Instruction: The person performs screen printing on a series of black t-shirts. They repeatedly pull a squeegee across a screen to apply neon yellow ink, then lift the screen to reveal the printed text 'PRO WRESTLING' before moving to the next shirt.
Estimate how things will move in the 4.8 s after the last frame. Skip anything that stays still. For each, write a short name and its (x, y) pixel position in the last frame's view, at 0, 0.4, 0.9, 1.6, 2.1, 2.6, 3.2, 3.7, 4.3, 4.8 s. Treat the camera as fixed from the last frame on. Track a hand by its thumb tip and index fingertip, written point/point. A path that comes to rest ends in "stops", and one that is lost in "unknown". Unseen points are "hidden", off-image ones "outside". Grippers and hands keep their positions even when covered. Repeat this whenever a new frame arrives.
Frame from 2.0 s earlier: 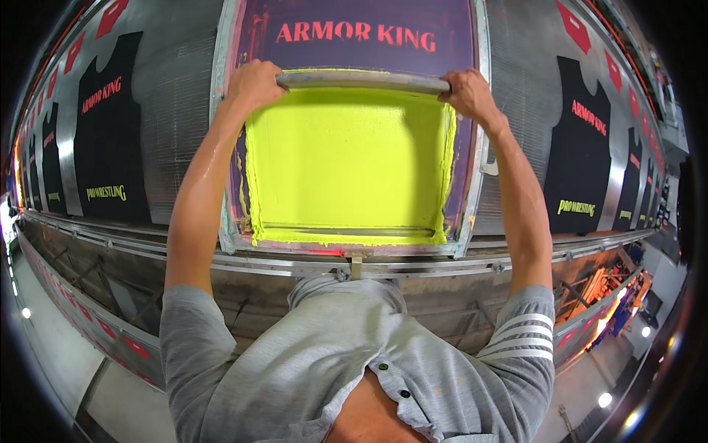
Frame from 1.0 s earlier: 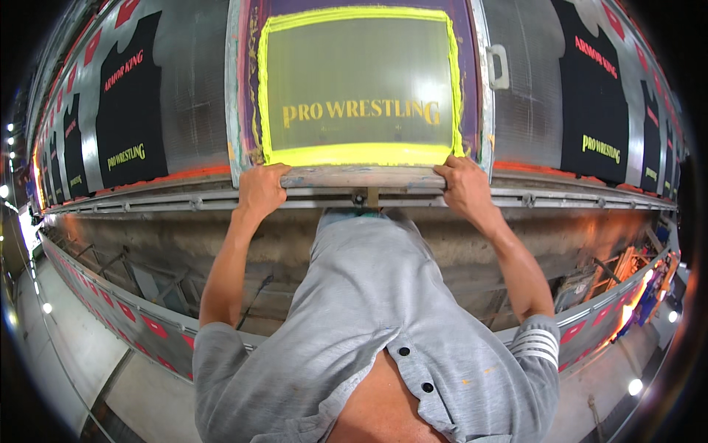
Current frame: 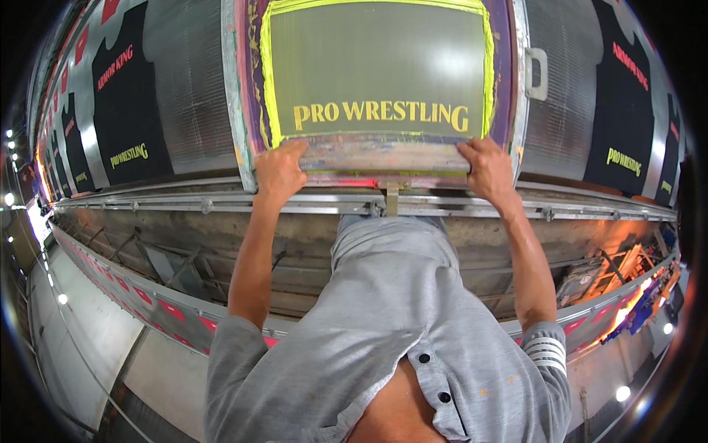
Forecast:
long paint-stained squeegee: (383, 155) (383, 155) (375, 125) (384, 24) (385, 179) (312, 155) (157, 162) (156, 174) (146, 161) (138, 84)
metal-framed purple printing screen: (378, 39) (378, 39) (377, 19) (392, 29) (385, 26) (334, 5) (171, 69) (172, 86) (156, 94) (156, 94)
left hand: (293, 160)/(306, 142) (357, 156)/(361, 147) (357, 122)/(360, 117) (362, 34)/(366, 32) (371, 182)/(375, 167) (301, 139)/(290, 144) (155, 165)/(156, 164) (154, 176)/(155, 175) (142, 166)/(145, 164) (118, 103)/(122, 96)
right hand: (475, 159)/(463, 144) (473, 151)/(476, 123) (528, 68)/(543, 60) (547, 51)/(546, 49) (553, 32)/(550, 34) (553, 12)/(547, 31) (202, 26)/(209, 30) (203, 46)/(214, 50) (167, 119)/(169, 108) (163, 66)/(165, 62)

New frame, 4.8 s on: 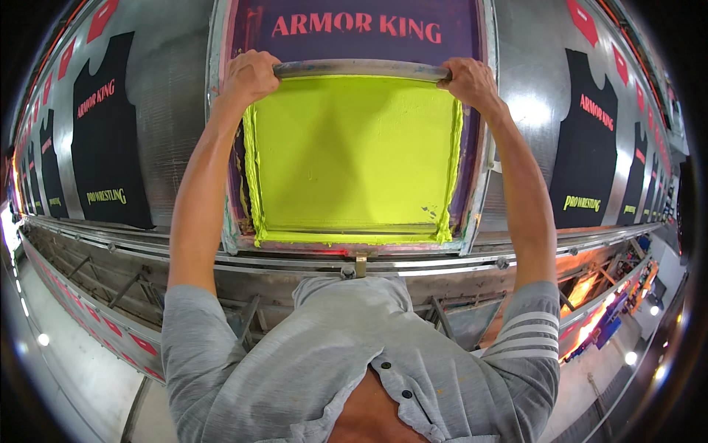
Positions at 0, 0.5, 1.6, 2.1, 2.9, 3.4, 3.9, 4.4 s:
long paint-stained squeegee: (361, 71) (354, 218) (357, 81) (350, 234) (346, 183) (364, 60) (358, 213) (334, 243)
left hand: (272, 79)/(278, 71) (271, 223)/(281, 204) (266, 92)/(276, 81) (273, 239)/(283, 221) (323, 186)/(323, 174) (342, 60)/(347, 57) (334, 220)/(343, 203) (303, 250)/(308, 237)
right hand: (444, 81)/(444, 77) (434, 219)/(428, 213) (450, 95)/(436, 83) (426, 236)/(417, 226) (494, 138)/(511, 131) (502, 119)/(503, 114) (504, 106)/(502, 105) (520, 105)/(522, 105)

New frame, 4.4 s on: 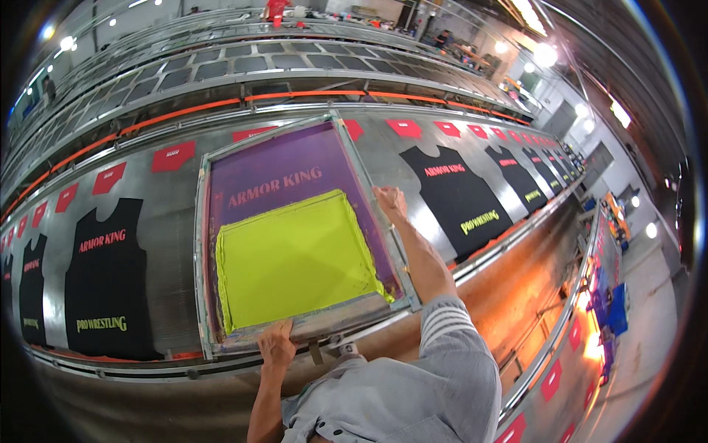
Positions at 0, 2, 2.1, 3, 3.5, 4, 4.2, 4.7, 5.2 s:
long paint-stained squeegee: (308, 323) (157, 353) (156, 355) (148, 249) (152, 351) (144, 291) (149, 242) (149, 318) (154, 342)
metal-framed purple printing screen: (290, 227) (162, 271) stops
left hand: (287, 337)/(287, 324) (149, 349)/(150, 346) (149, 350)/(150, 347) (114, 254)/(118, 250) (116, 351)/(119, 341) (110, 296)/(113, 289) (117, 251)/(119, 243) (113, 322)/(118, 314) (140, 344)/(142, 339)
right hand: (372, 190)/(379, 193) (250, 228)/(260, 231) (251, 229)/(261, 232) (190, 239)/(190, 236) (201, 350)/(194, 343) (188, 288)/(188, 282) (190, 239)/(192, 233) (197, 314)/(191, 309) (174, 331)/(179, 309)

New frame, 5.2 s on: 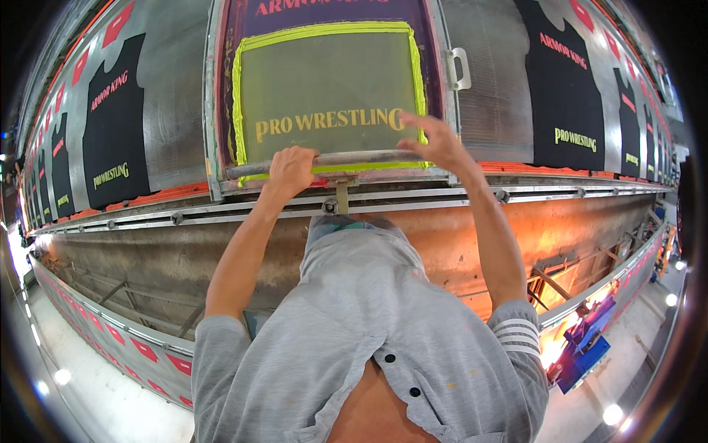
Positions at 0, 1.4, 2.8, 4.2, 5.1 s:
long paint-stained squeegee: (330, 159) (339, 148) (131, 196) (118, 109) (122, 214)
metal-framed purple printing screen: (330, 61) (340, 67) (152, 111) (148, 120) (148, 120)
left hand: (306, 165)/(308, 157) (314, 157)/(321, 137) (124, 201)/(125, 195) (98, 123)/(103, 117) (105, 220)/(108, 209)
right hand: (401, 144)/(402, 116) (463, 42)/(467, 44) (178, 77)/(186, 78) (139, 95)/(142, 89) (145, 216)/(143, 207)

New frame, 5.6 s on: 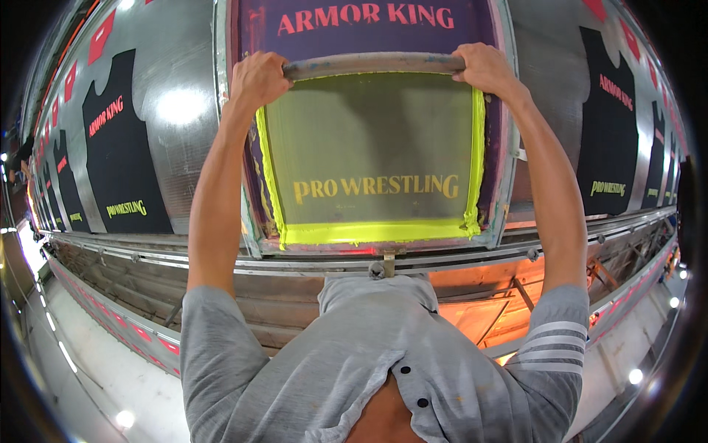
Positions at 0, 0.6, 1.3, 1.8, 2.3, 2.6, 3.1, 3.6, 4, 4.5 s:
long paint-stained squeegee: (372, 64) (377, 239) (374, 191) (374, 56) (379, 209) (375, 251) (278, 243) (155, 218) (143, 218) (149, 236)
metal-framed purple printing screen: (370, 91) (370, 91) (366, 71) (385, 88) (378, 83) (378, 78) (307, 78) (169, 111) (164, 128) (162, 128)
left hand: (284, 80)/(285, 69) (301, 245)/(309, 231) (345, 200)/(346, 186) (349, 57)/(354, 52) (359, 212)/(360, 204) (360, 252)/(361, 245) (270, 243)/(269, 237) (150, 221)/(150, 218) (141, 221)/(139, 218) (147, 239)/(145, 235)
right hand: (459, 74)/(454, 61) (453, 238)/(442, 225) (517, 140)/(530, 127) (529, 113)/(531, 106) (534, 96)/(538, 88) (548, 83)/(548, 79) (538, 82)/(530, 100) (202, 82)/(209, 82) (184, 99)/(194, 97) (200, 95)/(218, 89)

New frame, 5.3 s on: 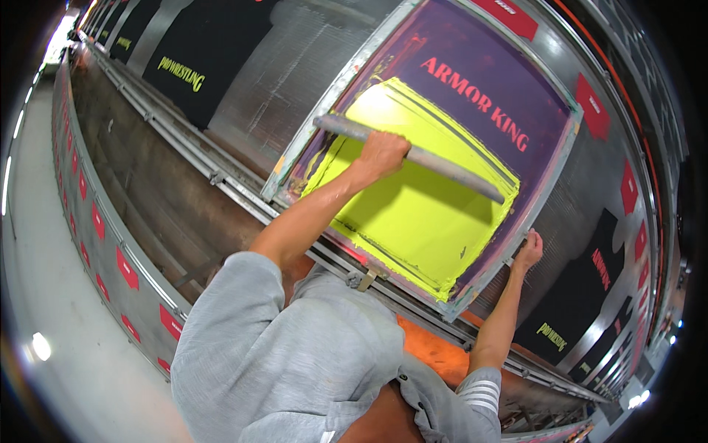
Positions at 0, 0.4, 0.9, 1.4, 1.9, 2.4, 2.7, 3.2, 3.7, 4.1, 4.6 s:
long paint-stained squeegee: (412, 154) (384, 260) (369, 212) (383, 208) (463, 137) (394, 231) (371, 262) (458, 141) (417, 193) (378, 244) (386, 217)
metal-framed purple printing screen: (434, 155) (433, 151) (430, 147) (436, 144) (438, 148) (438, 148) (438, 148) (438, 148) (438, 148) (438, 148) (439, 137)
left hand: (398, 153)/(399, 152) (382, 263)/(385, 256) (346, 201)/(351, 198) (356, 195)/(361, 192) (399, 96)/(406, 91) (326, 190)/(340, 186) (312, 220)/(326, 218) (390, 96)/(399, 92) (345, 148)/(360, 146) (320, 206)/(329, 202) (362, 207)/(366, 202)
right hand: (533, 230)/(530, 231) (534, 222)/(534, 223) (533, 219)/(535, 218) (533, 226)/(535, 224) (517, 184)/(513, 176) (451, 271)/(448, 263) (422, 298)/(425, 282) (512, 194)/(508, 183) (471, 240)/(468, 228) (424, 281)/(431, 266) (513, 241)/(529, 240)

